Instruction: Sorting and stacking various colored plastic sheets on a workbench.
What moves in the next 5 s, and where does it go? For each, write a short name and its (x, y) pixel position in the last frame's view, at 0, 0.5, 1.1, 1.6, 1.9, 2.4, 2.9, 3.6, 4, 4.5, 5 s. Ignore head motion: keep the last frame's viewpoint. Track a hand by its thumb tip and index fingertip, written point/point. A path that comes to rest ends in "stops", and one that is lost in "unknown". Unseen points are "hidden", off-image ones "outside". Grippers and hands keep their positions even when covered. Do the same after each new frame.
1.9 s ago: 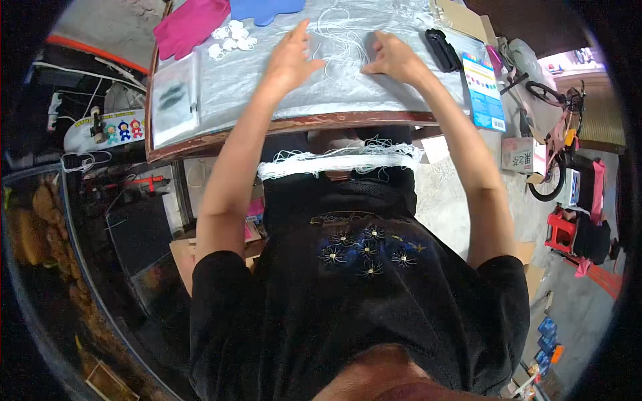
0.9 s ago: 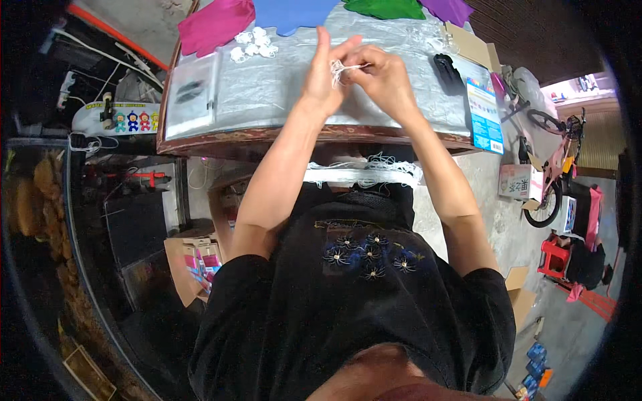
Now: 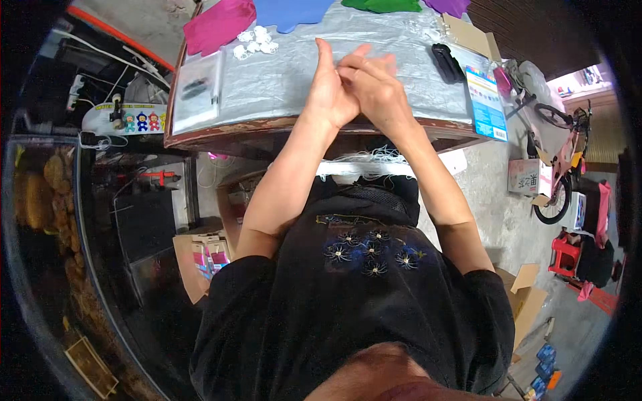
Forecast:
white string: (344, 74) (344, 73) (345, 68) (358, 72) (367, 75) hidden hidden hidden hidden (251, 60) (251, 60)
left hand: (325, 40)/(376, 48) (329, 43)/(362, 42) (329, 37)/(366, 37) (342, 42)/(377, 44) (321, 39)/(365, 38) (337, 40)/(382, 35) (325, 39)/(346, 23) (263, 59)/(262, 48) (219, 37)/(216, 30) (228, 39)/(226, 39) (223, 33)/(223, 35)
right hand: (354, 82)/(345, 68) (455, 389)/outside (433, 372)/(449, 393) (363, 47)/(367, 20) (392, 35)/(386, 15) (323, 93)/(307, 37) (329, 87)/(309, 28) (275, 86)/(272, 80) (264, 66)/(257, 60) (294, 34)/(279, 20) (266, 35)/(250, 30)

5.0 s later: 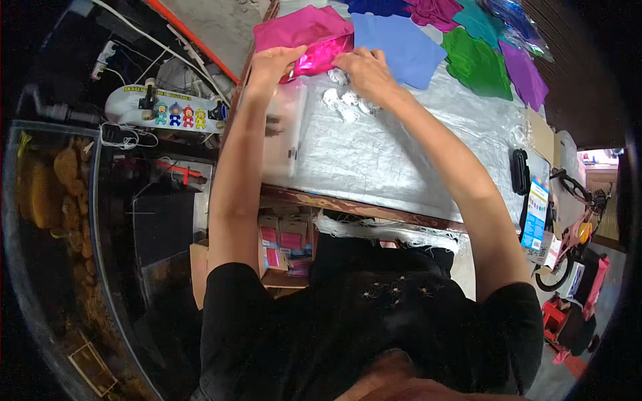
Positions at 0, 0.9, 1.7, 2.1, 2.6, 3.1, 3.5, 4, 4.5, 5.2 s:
pink foil sheet: (301, 29) (207, 5) (426, 8) (479, 135) (450, 139) (444, 146) (444, 153) stops
light blue foil sheet: (399, 47) (399, 47) (399, 47) (399, 47) (399, 47) (399, 47) (399, 47) (400, 45) (397, 43) (414, 36)
left hand: (305, 53)/(303, 55) outside outside (429, 159)/(442, 159) (406, 161)/(413, 158) (410, 86)/(414, 77) (400, 71)/(399, 65) (404, 76)/(397, 72) (404, 58)/(399, 58) (414, 42)/(405, 37)
right hand: (356, 74)/(337, 60) (298, 76)/(309, 50) (444, 86)/(440, 75) (517, 185)/(515, 174) (458, 171)/(464, 146) (441, 172)/(448, 141) (449, 163)/(455, 135) (432, 90)/(423, 70) (426, 91)/(422, 78) (402, 72)/(402, 60)

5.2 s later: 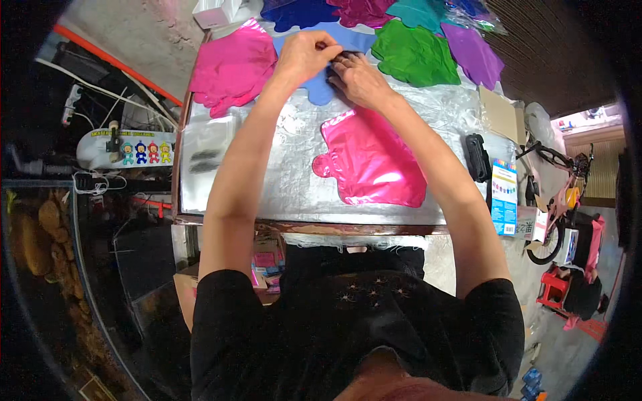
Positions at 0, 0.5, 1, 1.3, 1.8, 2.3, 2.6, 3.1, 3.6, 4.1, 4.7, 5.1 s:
light blue foil sheet: (336, 42) (251, 6) (389, 90) (406, 144) (395, 132) (375, 139) (371, 143) (370, 145) (371, 161) stops
left hand: (338, 48)/(330, 45) outside (390, 94)/(397, 84) (369, 177)/(374, 182) (335, 171)/(345, 153) (317, 167)/(319, 134) (314, 168)/(323, 139) (318, 163)/(325, 146) (409, 84)/(410, 77) (401, 77)/(392, 70) (407, 79)/(398, 74) (406, 73)/(400, 72)
right hand: (334, 80)/(334, 68) (322, 86)/(323, 67) (426, 78)/(399, 85) (463, 128)/(430, 135) (433, 133)/(437, 139) (415, 147)/(419, 151) (413, 151)/(416, 155) (391, 188)/(404, 151) (388, 198)/(398, 158) (416, 142)/(422, 114) (425, 90)/(425, 73) (425, 90)/(426, 70)

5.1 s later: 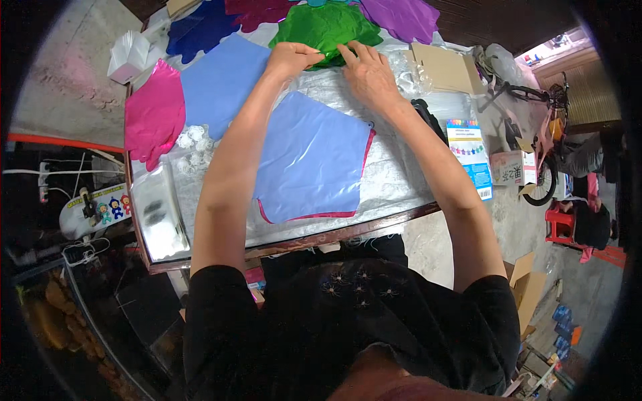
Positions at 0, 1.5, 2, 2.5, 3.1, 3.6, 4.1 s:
green foil sheet: (326, 31) hidden hidden (319, 129) (312, 141) (309, 146) (315, 166)
left hand: (324, 56)/(319, 57) outside outside (294, 192)/(302, 178) (243, 183)/(234, 154) (241, 165)/(240, 143) (405, 31)/(406, 27)
right hand: (348, 68)/(342, 47) (319, 62)/(325, 42) (328, 59)/(331, 39) (378, 128)/(370, 133) (358, 162)/(363, 168) (332, 199)/(339, 159) (444, 149)/(447, 113)

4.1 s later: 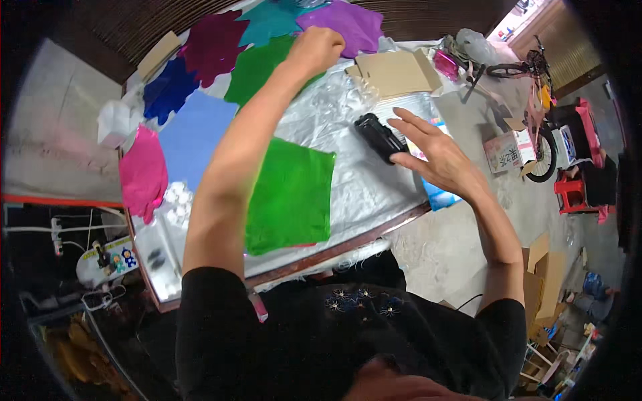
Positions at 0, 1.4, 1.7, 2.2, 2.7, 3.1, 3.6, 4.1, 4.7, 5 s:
pink foil sheet: (301, 246) (301, 246) (301, 246) (301, 246) (301, 246) (301, 246) (301, 246) (235, 243) (235, 240) (233, 245)
purple foil sheet: (349, 24) (346, 20) (338, 12) (228, 27) (276, 197) (285, 184) (285, 183) (287, 183) (285, 196) (277, 207)
left hand: (342, 48)/(343, 43) (349, 33)/(344, 33) outside (227, 21)/(231, 15) (251, 175)/(267, 173) (213, 215)/(208, 204) (223, 210)/(217, 205) (222, 207)/(209, 195) (216, 203)/(210, 194) (217, 207)/(212, 198)
right hand: (397, 159)/(393, 120) (366, 40)/(366, 37) (346, 45)/(352, 36) (351, 35)/(360, 22) (348, 118)/(334, 135) (338, 177)/(342, 178) (338, 177)/(344, 179) (338, 177)/(340, 178) (341, 187)/(345, 190) (326, 200)/(333, 172)

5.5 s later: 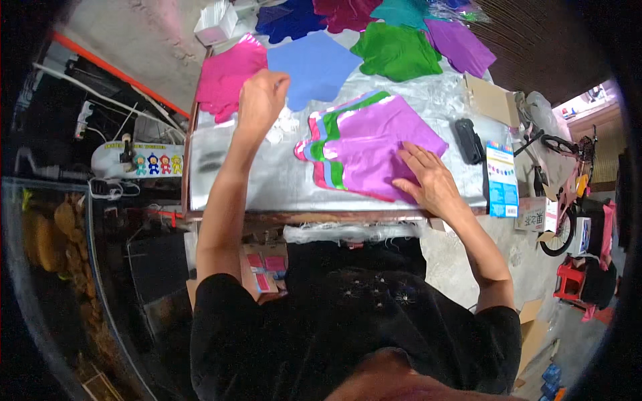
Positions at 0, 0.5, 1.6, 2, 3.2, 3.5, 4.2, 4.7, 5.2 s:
dark blue foil sheet: (290, 19) (290, 19) (290, 18) (244, 0) (410, 154) (399, 140) (390, 147) (387, 152) (387, 152)
left hand: (285, 82)/(287, 77) (301, 40)/(299, 36) (294, 16)/(288, 15) outside (380, 195)/(391, 190) (337, 190)/(333, 175) (356, 195)/(355, 184) (338, 62)/(338, 58) (357, 20)/(355, 21)
right hand: (399, 182)/(403, 150) (409, 147)/(400, 117) (305, 34)/(300, 28) (297, 40)/(297, 29) (452, 148)/(447, 153) (439, 151)/(440, 154) (429, 168)/(442, 147) (424, 177)/(425, 145) (443, 144)/(438, 117)

